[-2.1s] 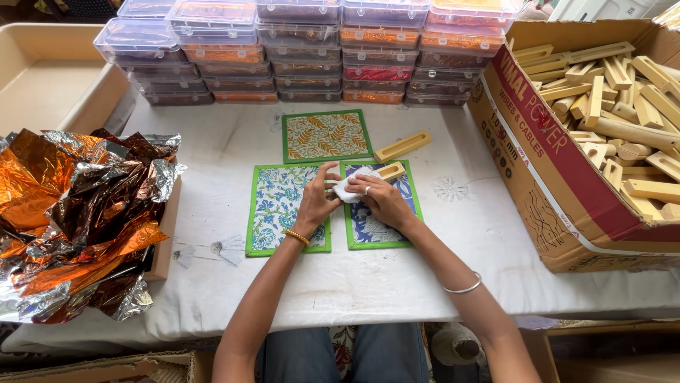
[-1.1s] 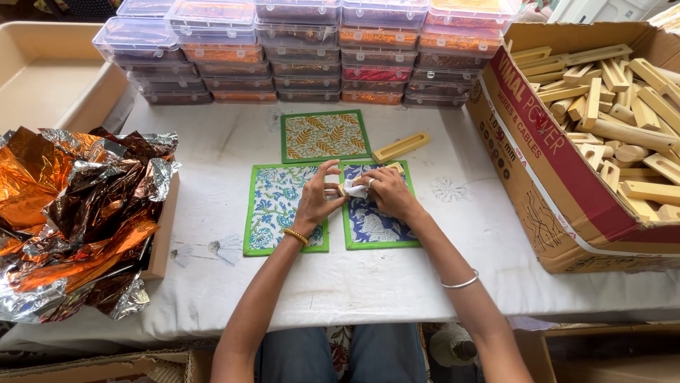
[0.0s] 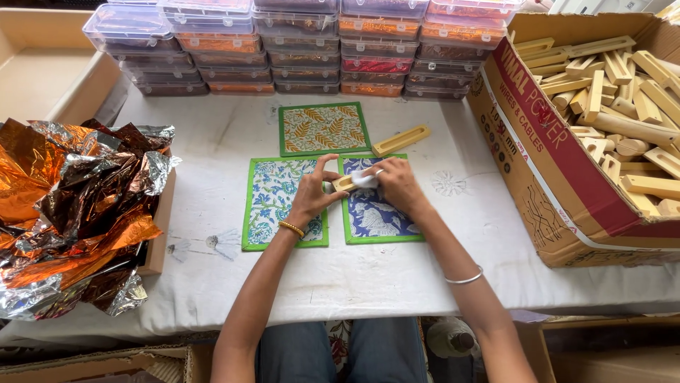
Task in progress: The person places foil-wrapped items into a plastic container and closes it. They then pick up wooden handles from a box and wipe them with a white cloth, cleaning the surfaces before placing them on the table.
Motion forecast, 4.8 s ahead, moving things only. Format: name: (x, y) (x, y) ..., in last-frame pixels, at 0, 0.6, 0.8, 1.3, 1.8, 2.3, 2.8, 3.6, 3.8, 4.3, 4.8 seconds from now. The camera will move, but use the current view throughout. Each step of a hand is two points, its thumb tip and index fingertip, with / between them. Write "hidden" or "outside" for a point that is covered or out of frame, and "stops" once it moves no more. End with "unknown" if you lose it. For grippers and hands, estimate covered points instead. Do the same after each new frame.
white cloth: (365, 179) (364, 162) (353, 179) (381, 166) (372, 167) (363, 170) (371, 171) (385, 161) (360, 170) (381, 161) (372, 164)
left hand: (348, 196)/(337, 155) (347, 195)/(336, 158) (347, 197)/(334, 153) (347, 198)/(338, 159) (344, 197)/(335, 155) (342, 197)/(338, 164) (342, 196)/(337, 160) (340, 180)/(341, 170) (343, 183)/(342, 173) (343, 195)/(345, 179) (343, 193)/(344, 165)
right hand: (380, 178)/(365, 174) (376, 174)/(366, 158) (364, 193)/(340, 177) (394, 176)/(376, 159) (379, 184)/(354, 166) (378, 185)/(351, 165) (382, 180)/(360, 162) (383, 173)/(374, 153) (368, 187)/(346, 167) (384, 172)/(365, 157) (374, 174)/(362, 156)

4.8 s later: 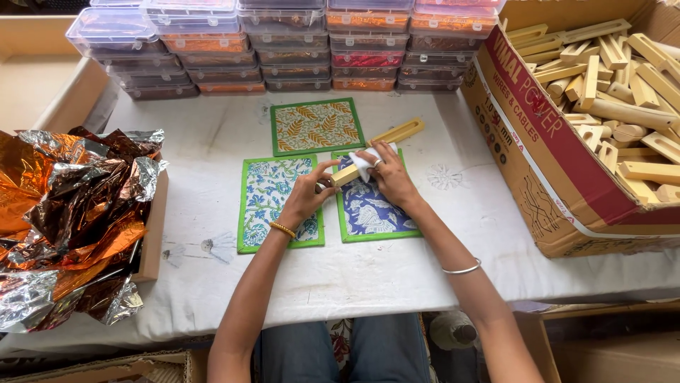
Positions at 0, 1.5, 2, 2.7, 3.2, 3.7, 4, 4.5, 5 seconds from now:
white cloth: (367, 162) (374, 163) (359, 162) (391, 143) (382, 153) (378, 152) (372, 157) stops
left hand: (338, 191)/(339, 163) (342, 187)/(340, 168) (340, 185)/(342, 170) (343, 180)/(352, 172) (347, 183)/(352, 162) (359, 190)/(351, 179) (353, 190)/(345, 176) (351, 187)/(341, 173) (345, 176)/(350, 183)
right hand: (369, 171)/(356, 153) (383, 169)/(369, 149) (360, 174)/(343, 159) (398, 150)/(400, 130) (390, 152)/(383, 149) (384, 156)/(381, 142) (381, 157)/(372, 152) (382, 153)/(374, 146) (384, 155)/(375, 143)

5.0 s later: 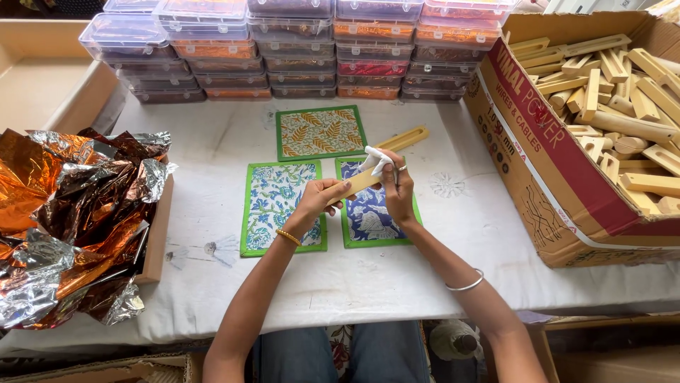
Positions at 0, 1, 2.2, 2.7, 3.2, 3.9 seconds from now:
slotted wooden handle: (359, 182) (369, 174) (339, 145) (363, 167) (364, 160) (370, 162)
white cloth: (375, 161) (361, 180) (346, 158) (374, 156) (364, 166) (368, 169)
left hand: (348, 183)/(353, 190) (350, 180)/(358, 197) (340, 179)/(334, 185) (350, 190)/(335, 192) (350, 190)/(338, 195) (356, 203)/(340, 197)
right hand: (387, 163)/(378, 151) (369, 177)/(355, 180) (352, 159)/(341, 150) (366, 152)/(362, 148) (355, 159)/(352, 160) (360, 157)/(359, 163)

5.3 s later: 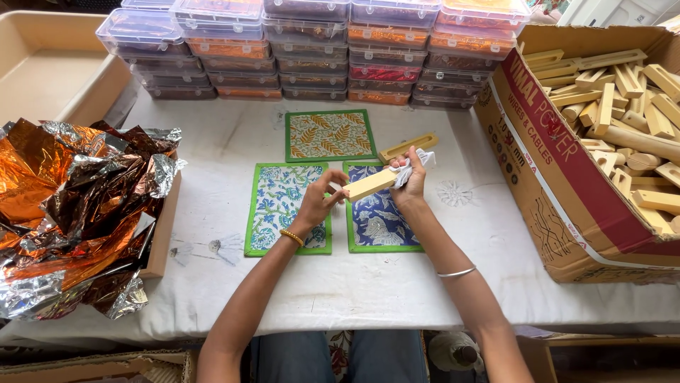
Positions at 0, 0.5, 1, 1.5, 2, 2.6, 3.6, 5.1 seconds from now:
slotted wooden handle: (377, 181) (382, 175) (346, 167) (358, 190) (342, 185) (347, 186) (343, 186) (356, 183)
white cloth: (412, 166) (386, 174) (357, 178) (349, 192) (364, 181) (366, 190) (367, 185) (350, 185)
left hand: (350, 189)/(348, 187) (362, 212)/(351, 172) (344, 184)/(353, 164) (338, 187)/(338, 176) (335, 191)/(322, 178) (330, 180)/(331, 174) (342, 195)/(329, 184) (337, 193)/(335, 174)
right hand: (414, 146)/(408, 156) (399, 156)/(379, 165) (349, 188)/(356, 170) (358, 198)/(355, 178) (374, 187)/(371, 172) (357, 207)/(361, 189) (377, 187)/(370, 172) (361, 185)/(350, 178)

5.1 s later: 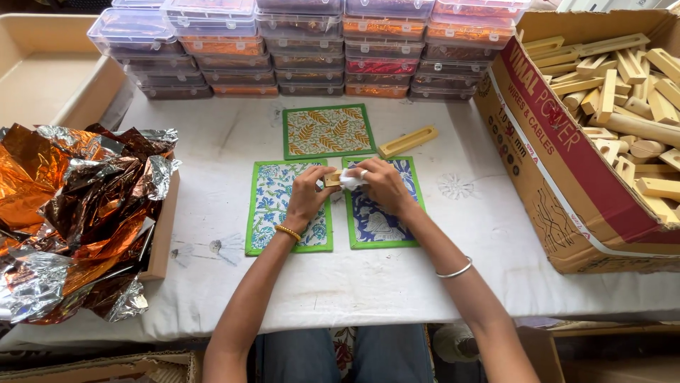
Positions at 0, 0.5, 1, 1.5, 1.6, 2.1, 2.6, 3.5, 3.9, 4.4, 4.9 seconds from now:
slotted wooden handle: (357, 177) (362, 175) (358, 174) (357, 174) (358, 173) (353, 175) (356, 174) (356, 175) (356, 175) (291, 142) (268, 154)
white cloth: (352, 179) (339, 187) (363, 177) (373, 171) (365, 176) (358, 175) (340, 187) (372, 170) (354, 178) (394, 153) (417, 131)
left hand: (338, 187)/(336, 168) (337, 188)/(339, 170) (340, 192)/(338, 174) (340, 194)/(334, 181) (343, 195)/(335, 180) (342, 194)/(337, 174) (338, 196)/(337, 176) (343, 196)/(339, 175) (340, 195)/(336, 177) (292, 159)/(277, 154) (288, 169)/(267, 146)
right hand: (362, 178)/(351, 172) (350, 189)/(341, 183) (367, 176)/(363, 168) (377, 172)/(374, 163) (370, 175)/(368, 168) (361, 180)/(359, 172) (339, 188)/(338, 179) (368, 172)/(369, 168) (356, 178)/(355, 172) (398, 144)/(402, 139) (421, 139)/(409, 126)

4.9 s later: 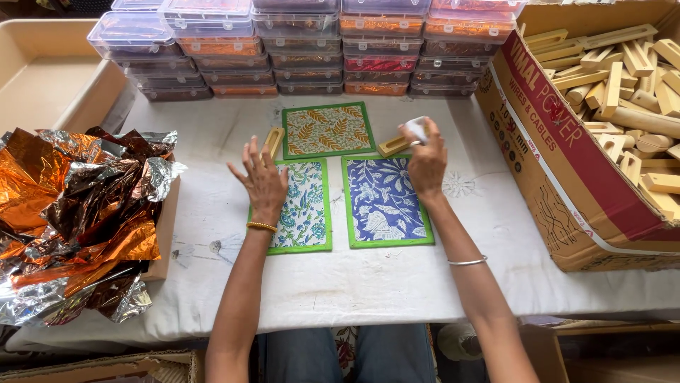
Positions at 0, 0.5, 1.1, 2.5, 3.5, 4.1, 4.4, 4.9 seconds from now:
slotted wooden handle: (405, 141) (397, 149) (351, 169) (359, 174) stops
white cloth: (415, 130) (391, 148) (368, 161) (346, 188) (351, 179) (349, 182) (375, 165) (371, 168)
left hand: (287, 169)/(265, 146) (336, 187)/(323, 162) (336, 188)/(331, 167) (338, 193)/(339, 175) (338, 194)/(340, 175) (342, 195)/(340, 175) stops
right hand: (419, 137)/(407, 125) (389, 156)/(386, 150) (370, 170)/(369, 160) (342, 197)/(341, 180) (356, 181)/(350, 177) (353, 185)/(346, 178) (377, 168)/(373, 165) (374, 172)/(370, 166)

